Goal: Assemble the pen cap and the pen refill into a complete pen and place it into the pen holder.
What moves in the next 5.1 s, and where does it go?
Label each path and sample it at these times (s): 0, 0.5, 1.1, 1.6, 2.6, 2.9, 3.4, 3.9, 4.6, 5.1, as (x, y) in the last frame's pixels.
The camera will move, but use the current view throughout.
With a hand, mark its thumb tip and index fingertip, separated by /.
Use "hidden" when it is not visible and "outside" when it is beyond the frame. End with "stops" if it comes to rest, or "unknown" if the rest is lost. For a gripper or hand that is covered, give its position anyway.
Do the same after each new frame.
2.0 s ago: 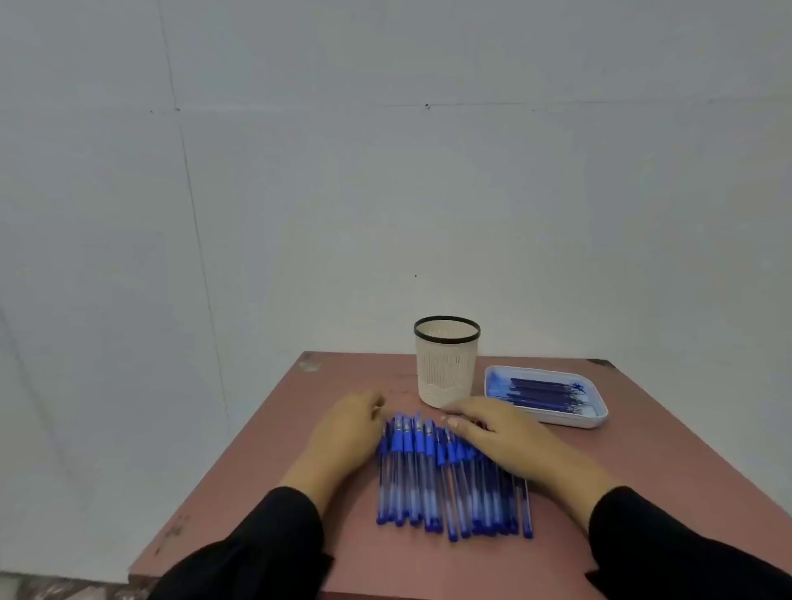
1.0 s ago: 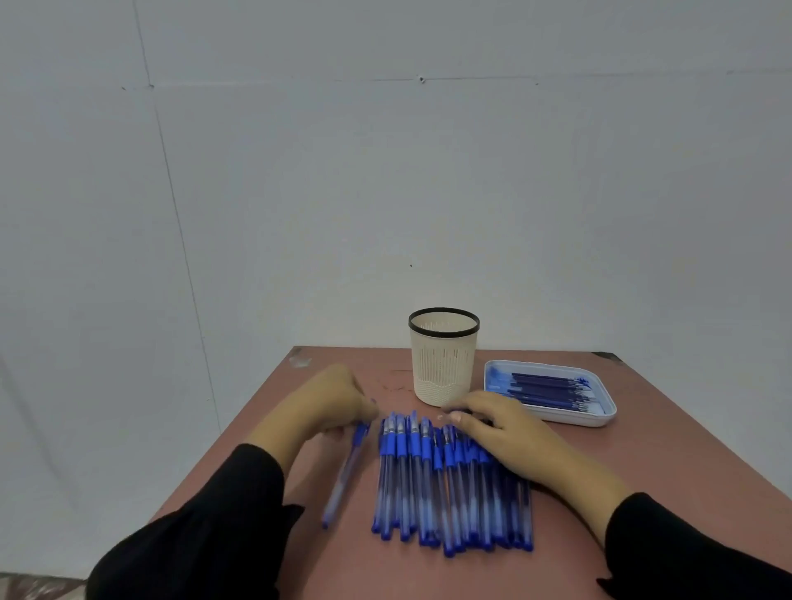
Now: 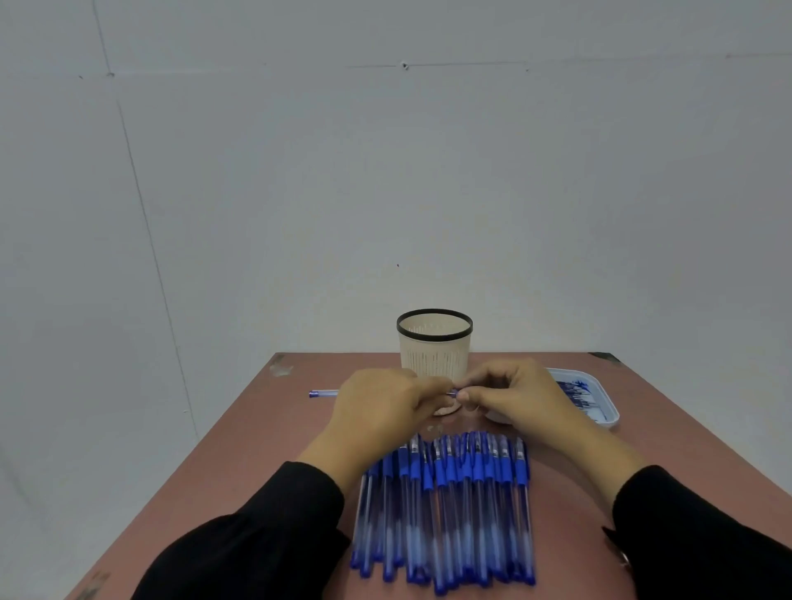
blue gel pen barrel: (381, 393) (358, 389) (376, 386) (361, 385) (395, 386) (394, 386) (394, 388) (391, 386) (388, 382) (382, 382)
clear pen cap with blue clip: (452, 393) (483, 393) (478, 392) (475, 413) (479, 420) stops
small metal pen tip: hidden hidden hidden (411, 379) (449, 387) (449, 385) (454, 388) (501, 402) (508, 425) (508, 425)
blue ink refill: hidden hidden hidden hidden hidden hidden hidden (454, 382) (451, 379) (433, 384)
left hand: (453, 393)/(451, 387) (419, 371)/(421, 357) (442, 384)/(452, 355) (410, 375)/(418, 360) (440, 378)/(437, 372) (437, 377)/(432, 376) (437, 381)/(434, 380) (427, 376)/(424, 379) (423, 374)/(429, 367) (418, 375)/(422, 369)
right hand: (456, 394)/(453, 391) (495, 401)/(497, 402) (493, 395)/(494, 394) (488, 415)/(488, 413) (444, 388)/(446, 385) (448, 380)/(445, 392) (452, 385)/(447, 387) (506, 398)/(499, 395) (496, 386)/(492, 397) (434, 378)/(424, 373)

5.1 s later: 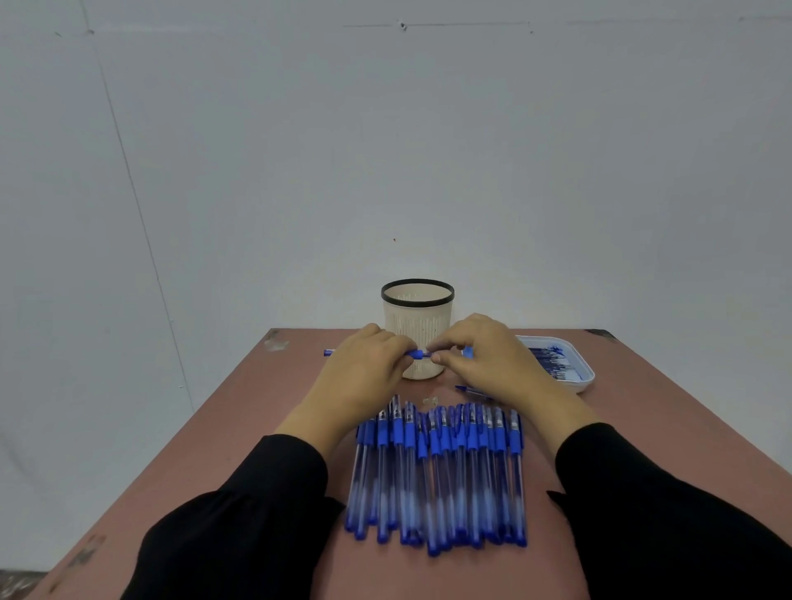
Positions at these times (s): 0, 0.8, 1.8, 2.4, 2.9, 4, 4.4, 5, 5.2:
blue gel pen barrel: (377, 354) (327, 347) (367, 353) (370, 355) (366, 354) (367, 355) (367, 354) (367, 352) (378, 355)
blue ink refill: (429, 355) (400, 383) (416, 382) stops
blue ink refill: hidden hidden (505, 364) (503, 360) (452, 359) (451, 355) (451, 355) (446, 349) (434, 356)
left hand: (414, 347)/(418, 342) (354, 338)/(364, 338) (397, 349)/(407, 344) (399, 351)/(409, 343) (398, 349)/(402, 338) (399, 348)/(404, 342) (400, 349)/(404, 343) (399, 347)/(404, 341) (411, 351)/(414, 346)
right hand: (430, 350)/(420, 346) (429, 372)/(426, 371) (504, 364)/(498, 363) (503, 357)/(503, 357) (455, 350)/(447, 349) (460, 344)/(451, 345) (457, 344)/(447, 344) (466, 348)/(468, 344) (443, 351)/(443, 353)

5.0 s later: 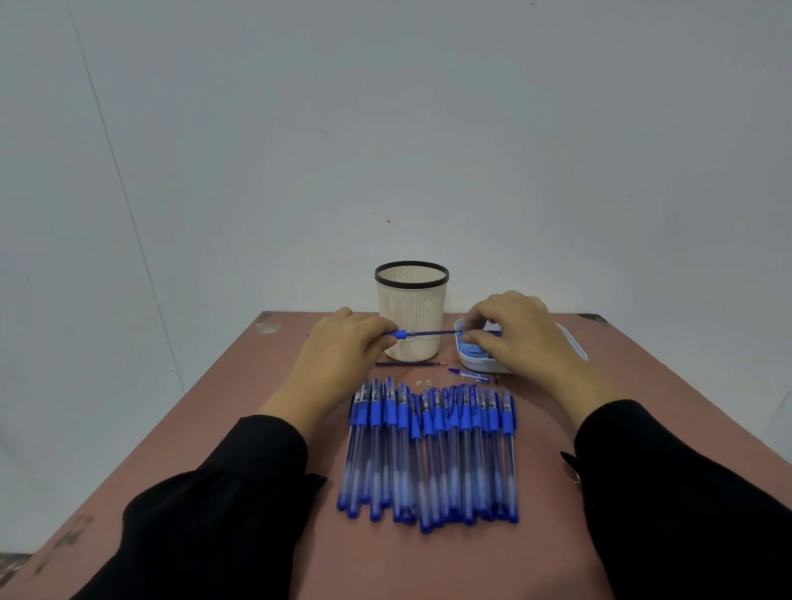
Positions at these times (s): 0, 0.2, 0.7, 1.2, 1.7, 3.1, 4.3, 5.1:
blue gel pen barrel: (360, 334) (371, 337) (368, 337) (368, 339) (375, 339) (382, 336) stops
clear pen cap with blue clip: (470, 375) (470, 375) (470, 375) (470, 375) (470, 375) (470, 375) (464, 374) (442, 334)
small metal pen tip: (496, 380) (496, 380) (496, 380) (473, 342) (430, 339) (435, 336) (431, 334) hidden
blue ink refill: (439, 332) (428, 338) (425, 338) (425, 339) hidden hidden hidden hidden
left hand: (393, 329)/(398, 323) (405, 333)/(408, 328) (399, 331)/(403, 327) (400, 332)/(403, 327) (409, 335)/(410, 329) (419, 332)/(422, 328) (406, 327)/(408, 322) (410, 329)/(409, 326)
right hand: (460, 330)/(462, 326) (436, 333)/(437, 335) (484, 355)/(487, 354) (471, 346)/(475, 346) (434, 336)/(430, 336) (427, 327)/(431, 338) (462, 370)/(457, 367) (431, 329)/(429, 336)

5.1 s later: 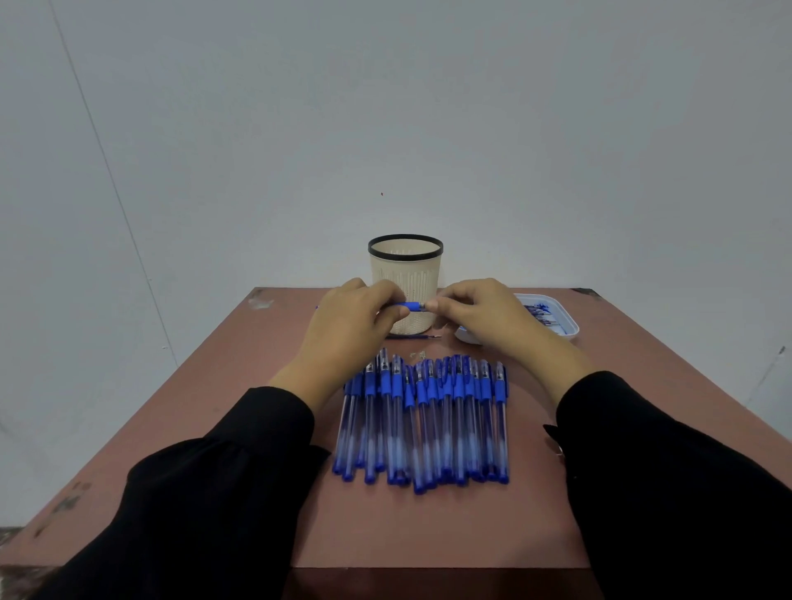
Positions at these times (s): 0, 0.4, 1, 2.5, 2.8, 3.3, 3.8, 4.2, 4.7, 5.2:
blue gel pen barrel: (374, 307) (375, 303) (452, 190) (421, 274) stops
clear pen cap with blue clip: (436, 306) (432, 302) (497, 170) (442, 238) stops
blue gel pen barrel: hidden hidden hidden (350, 417) (324, 357) (355, 324) (369, 320) (353, 319) (336, 314) (342, 312)
clear pen cap with blue clip: hidden hidden hidden hidden (359, 319) (410, 317) (427, 315) (438, 322) (458, 342) (463, 344)
left hand: (404, 301)/(402, 298) (402, 297)/(399, 305) (401, 279)/(354, 240) (356, 349)/(353, 359) (364, 302)/(370, 308) (406, 316)/(411, 310) (428, 308)/(433, 313) (418, 306)/(410, 305) (384, 293)/(390, 289) (383, 298)/(390, 283)
right hand: (424, 301)/(423, 308) (422, 304)/(417, 299) (498, 168)/(514, 158) (439, 320)/(438, 332) (438, 313)/(444, 331) (431, 307)/(427, 307) (429, 310)/(427, 312) (444, 314)/(441, 313) (461, 338)/(462, 337) (479, 321)/(466, 320)

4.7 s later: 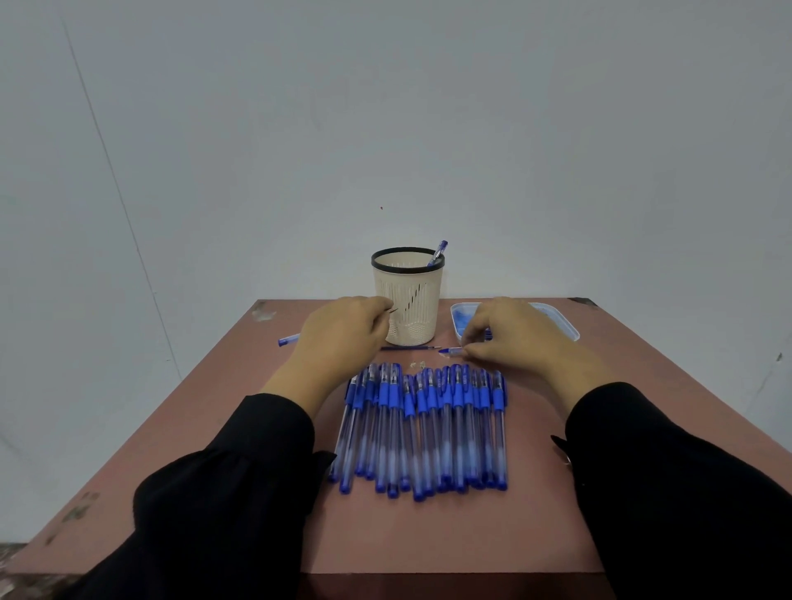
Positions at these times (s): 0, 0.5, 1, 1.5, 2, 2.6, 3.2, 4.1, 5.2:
blue gel pen barrel: (338, 325) (344, 323) (355, 320) (371, 324) (371, 323) (369, 321) (363, 322) (369, 323) (318, 305)
small metal pen tip: (392, 310) (394, 311) (406, 316) (423, 325) (423, 323) (428, 319) (450, 313) (484, 355) (484, 355)
left hand: (385, 305)/(390, 301) (383, 309)/(390, 295) (393, 312)/(405, 300) (412, 323)/(413, 323) (414, 317)/(414, 314) (415, 313)/(413, 309) (405, 312)/(406, 310) (402, 317)/(413, 313) (344, 293)/(355, 291)
right hand: (460, 347)/(461, 347) (477, 331)/(465, 330) (465, 328)/(454, 322) (422, 324)/(422, 331) (423, 318)/(423, 322) (426, 309)/(422, 325) (452, 316)/(449, 311) (453, 316)/(447, 312) (420, 346)/(413, 342)

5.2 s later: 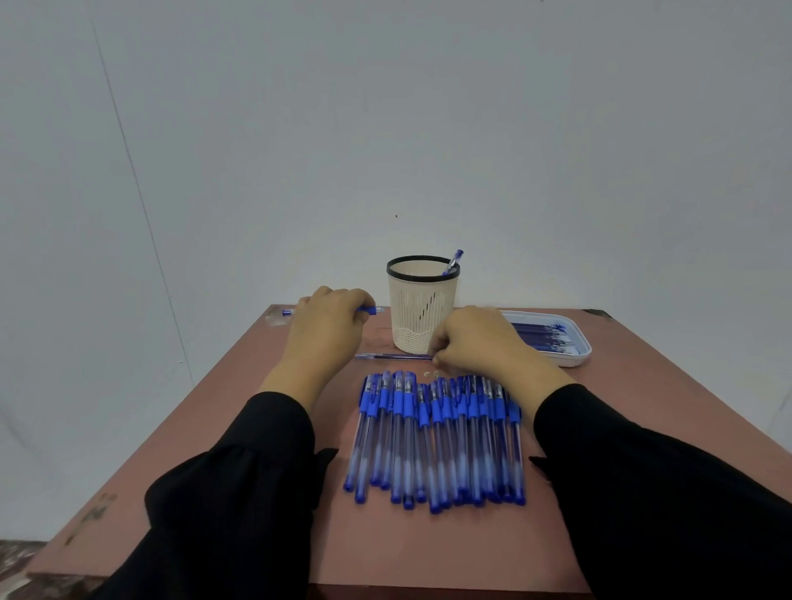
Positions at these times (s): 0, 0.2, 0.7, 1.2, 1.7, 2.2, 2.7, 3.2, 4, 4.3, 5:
blue gel pen barrel: (333, 312) (335, 313) (348, 321) (353, 324) (363, 325) stops
blue ink refill: hidden hidden hidden (512, 341) (511, 336) (449, 333) (449, 325) stops
left hand: (359, 300)/(370, 299) (361, 302)/(372, 301) (375, 310)/(385, 310) (380, 313)/(392, 313) (393, 315)/(403, 311) (396, 313)/(404, 307) (398, 314)/(404, 309) (396, 312)/(400, 309) (400, 317)/(407, 311) stops
right hand: (434, 355)/(427, 351) (441, 355)/(434, 350) (507, 331)/(499, 330) (515, 337)/(509, 339) (516, 331)/(510, 335) (460, 318)/(455, 325) (463, 314)/(458, 318) (465, 314)/(457, 322) (467, 312)/(458, 319) (466, 312)/(457, 321) (470, 326)/(466, 316)

